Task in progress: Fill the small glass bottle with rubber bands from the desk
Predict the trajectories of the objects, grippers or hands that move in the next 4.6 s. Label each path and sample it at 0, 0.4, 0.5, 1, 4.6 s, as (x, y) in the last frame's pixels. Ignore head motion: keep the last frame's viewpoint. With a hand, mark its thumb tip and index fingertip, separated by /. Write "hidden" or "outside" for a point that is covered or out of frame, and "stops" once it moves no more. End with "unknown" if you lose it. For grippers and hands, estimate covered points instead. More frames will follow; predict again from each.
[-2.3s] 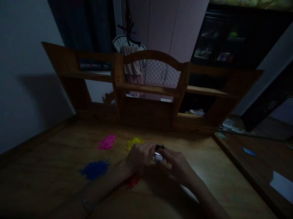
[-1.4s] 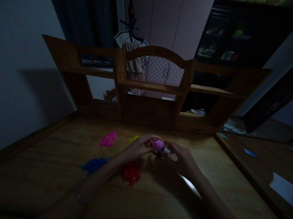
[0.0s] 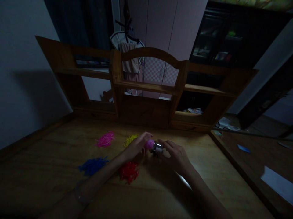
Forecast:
small glass bottle: (162, 151) (163, 150) (162, 149) (161, 147) (174, 139)
pink bottle cap: (150, 145) (151, 142) (150, 141) (145, 141) (155, 132)
left hand: (151, 138)/(154, 137) (155, 147)/(156, 140) (154, 146)/(155, 141) (150, 133)/(148, 141) (156, 157)/(159, 142)
right hand: (161, 153)/(159, 141) (161, 151)/(159, 140) (161, 152)/(158, 141) (162, 150)/(160, 140) (175, 143)/(176, 136)

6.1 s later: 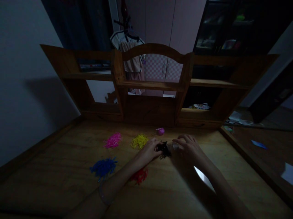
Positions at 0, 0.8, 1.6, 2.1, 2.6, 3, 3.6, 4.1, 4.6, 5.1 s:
small glass bottle: (176, 147) (175, 146) (174, 146) (175, 143) (175, 143) (174, 144) (176, 143) (175, 145) (181, 137) (183, 157)
black rubber bands: (163, 149) (163, 149) (161, 149) (164, 142) (165, 141) (165, 142) (161, 155) stops
left hand: (163, 152)/(164, 147) (159, 146)/(165, 145) (159, 144)/(160, 144) (161, 144)/(167, 142) (164, 141)/(165, 142) (163, 141)/(161, 139) (160, 139)/(168, 140) (162, 137)/(161, 137) (156, 134)/(159, 132) (151, 145)/(158, 142)
right hand: (181, 147)/(173, 141) (178, 147)/(172, 139) (175, 148)/(170, 139) (177, 146)/(173, 137) (175, 146)/(172, 137) (175, 147)/(171, 137) (175, 146)/(172, 136) (173, 149)/(170, 137) (181, 139)/(178, 132) (189, 165)/(180, 154)

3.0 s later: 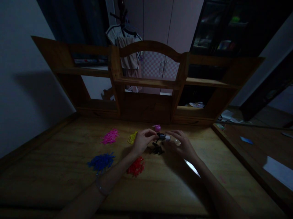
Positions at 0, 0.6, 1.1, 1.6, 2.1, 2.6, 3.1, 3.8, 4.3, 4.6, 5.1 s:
small glass bottle: (169, 139) (171, 138) (170, 140) (176, 133) (177, 151) (171, 151) stops
black rubber bands: (161, 137) (157, 150) stops
left hand: (159, 136)/(157, 135) (156, 134)/(164, 135) (158, 133)/(158, 133) (152, 129)/(156, 128) (147, 141)/(154, 138) (149, 140)/(157, 137) (148, 140)/(156, 138) (146, 140)/(152, 139) (147, 137)/(147, 136) (148, 138)/(148, 137) (145, 129)/(146, 130)
right hand: (170, 142)/(166, 132) (170, 141)/(167, 131) (168, 143)/(166, 133) (176, 134)/(173, 128) (182, 158)/(175, 148) (173, 158)/(168, 149) stops

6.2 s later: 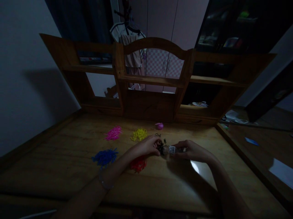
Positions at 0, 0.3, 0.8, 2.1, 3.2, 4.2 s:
small glass bottle: (174, 150) (173, 149) (172, 147) (171, 138) (180, 132) (179, 133)
black rubber bands: (160, 147) (161, 148) (163, 145) (168, 138) (181, 139) (181, 140)
left hand: (160, 155)/(163, 144) (161, 152)/(162, 147) (162, 148)/(164, 146) (161, 131)/(162, 130) (160, 144)/(169, 145) (157, 149)/(160, 148)
right hand: (176, 156)/(174, 154) (176, 155)/(173, 153) (175, 152)/(168, 143) (171, 145)/(166, 134) (182, 133)/(177, 127) (179, 134)/(175, 129)

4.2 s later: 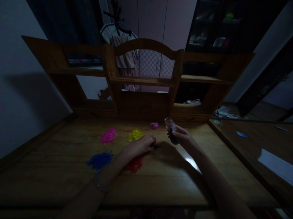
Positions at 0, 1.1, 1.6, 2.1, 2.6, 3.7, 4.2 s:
small glass bottle: (172, 131) (165, 137) (164, 138) (164, 138) (165, 137) (171, 131) (169, 133)
left hand: (153, 148)/(155, 147) (154, 134)/(155, 133) (155, 135)/(154, 134) (155, 133)/(156, 132) (153, 128)/(152, 129) (158, 145)/(161, 146) (153, 131)/(154, 129)
right hand: (173, 132)/(169, 128) (163, 143)/(161, 133) (162, 145)/(159, 134) (162, 144)/(159, 133) (165, 143)/(162, 132) (170, 136)/(168, 127) (168, 139)/(166, 129)

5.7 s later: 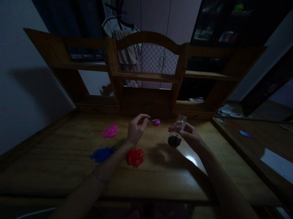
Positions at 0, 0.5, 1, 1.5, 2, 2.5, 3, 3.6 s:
small glass bottle: (178, 131) (175, 131) (166, 147) (155, 157) (151, 156) (151, 156) (151, 152) (154, 150)
black rubber bands: (174, 141) (172, 140) (174, 147) (162, 156) (158, 156) (158, 156) (158, 153) (161, 150)
left hand: (148, 119)/(150, 118) (142, 114)/(145, 114) (138, 169)/(129, 150) (135, 164)/(135, 147) (134, 159)/(138, 153) (135, 156)/(136, 154) (133, 152)/(137, 149) (136, 151)/(140, 149)
right hand: (182, 132)/(177, 124) (176, 133)/(174, 125) (168, 153)/(162, 144) (158, 163)/(150, 155) (154, 162)/(147, 154) (152, 162)/(146, 153) (151, 161)/(147, 149) (152, 160)/(147, 147)

